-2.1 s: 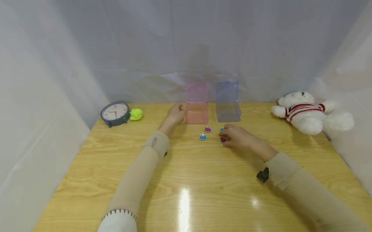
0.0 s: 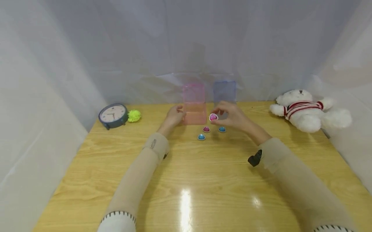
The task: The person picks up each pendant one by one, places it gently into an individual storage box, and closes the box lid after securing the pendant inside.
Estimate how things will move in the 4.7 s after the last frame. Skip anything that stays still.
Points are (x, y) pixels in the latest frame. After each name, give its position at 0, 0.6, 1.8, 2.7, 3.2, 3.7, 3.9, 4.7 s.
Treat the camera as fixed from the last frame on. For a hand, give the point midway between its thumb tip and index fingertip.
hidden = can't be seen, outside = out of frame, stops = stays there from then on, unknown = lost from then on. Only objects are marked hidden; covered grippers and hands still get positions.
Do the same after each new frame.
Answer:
pink heart pendant: (213, 117) (204, 106) (192, 110) (191, 118) stops
right hand: (206, 119) (197, 108) (185, 112) (189, 99) (196, 101) (199, 115) (201, 121) (200, 131)

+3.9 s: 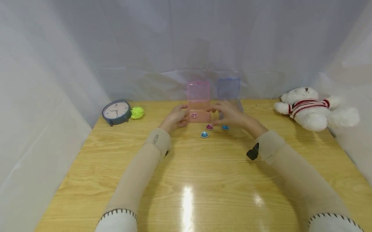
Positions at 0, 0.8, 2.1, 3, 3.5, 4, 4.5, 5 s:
pink heart pendant: (209, 127) (210, 127) (210, 118) (210, 101) (206, 104) (201, 107) (203, 116) (203, 116)
right hand: (204, 118) (203, 128) (203, 120) (203, 103) (199, 107) (195, 109) (196, 105) (202, 99)

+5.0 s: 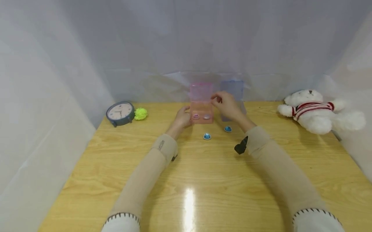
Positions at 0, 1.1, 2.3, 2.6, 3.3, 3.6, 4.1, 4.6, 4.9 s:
blue heart pendant: (207, 137) (207, 137) (207, 136) (208, 134) (219, 115) (222, 110) (225, 107) (227, 109) (226, 112)
left hand: (186, 111) (197, 112) (203, 136) (204, 136) (215, 116) (218, 111) (221, 109) stops
right hand: (205, 101) (232, 106) (233, 111) stops

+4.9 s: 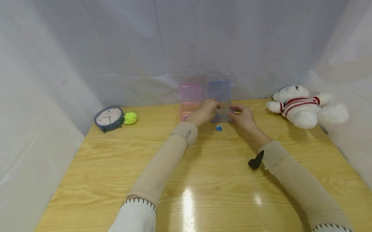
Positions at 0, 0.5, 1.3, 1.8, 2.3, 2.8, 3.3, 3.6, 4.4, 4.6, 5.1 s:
blue heart pendant: (219, 128) (219, 128) (219, 128) (219, 128) (220, 129) (220, 129) (223, 122) (223, 115) (206, 141) stops
left hand: (212, 111) (211, 106) (218, 114) (216, 125) (218, 127) (217, 127) (221, 121) (220, 116) (217, 106) (216, 108) (206, 125)

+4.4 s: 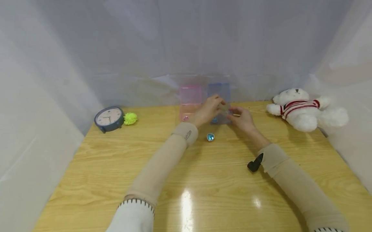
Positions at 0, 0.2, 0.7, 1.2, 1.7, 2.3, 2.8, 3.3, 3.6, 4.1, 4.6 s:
blue heart pendant: (210, 137) (210, 137) (210, 137) (210, 137) (197, 152) (199, 146) (207, 125) (214, 111) (218, 107) (221, 108) (223, 111)
left hand: (217, 108) (216, 110) (206, 126) (198, 146) (195, 152) (198, 147) (204, 127) (211, 112) (215, 110) (218, 110) (219, 110)

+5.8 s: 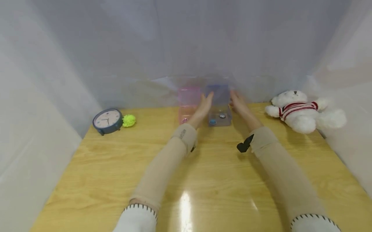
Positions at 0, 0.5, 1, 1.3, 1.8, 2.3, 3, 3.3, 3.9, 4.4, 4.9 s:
left hand: (202, 93) (205, 92) (209, 105) (209, 108) (210, 110) (185, 95) (175, 97) (176, 96) (175, 98) (174, 103) (173, 107)
right hand: (226, 91) (224, 94) (224, 103) (223, 105) (224, 105) (212, 93) (194, 95) (193, 94) (192, 95) (191, 102) (189, 104)

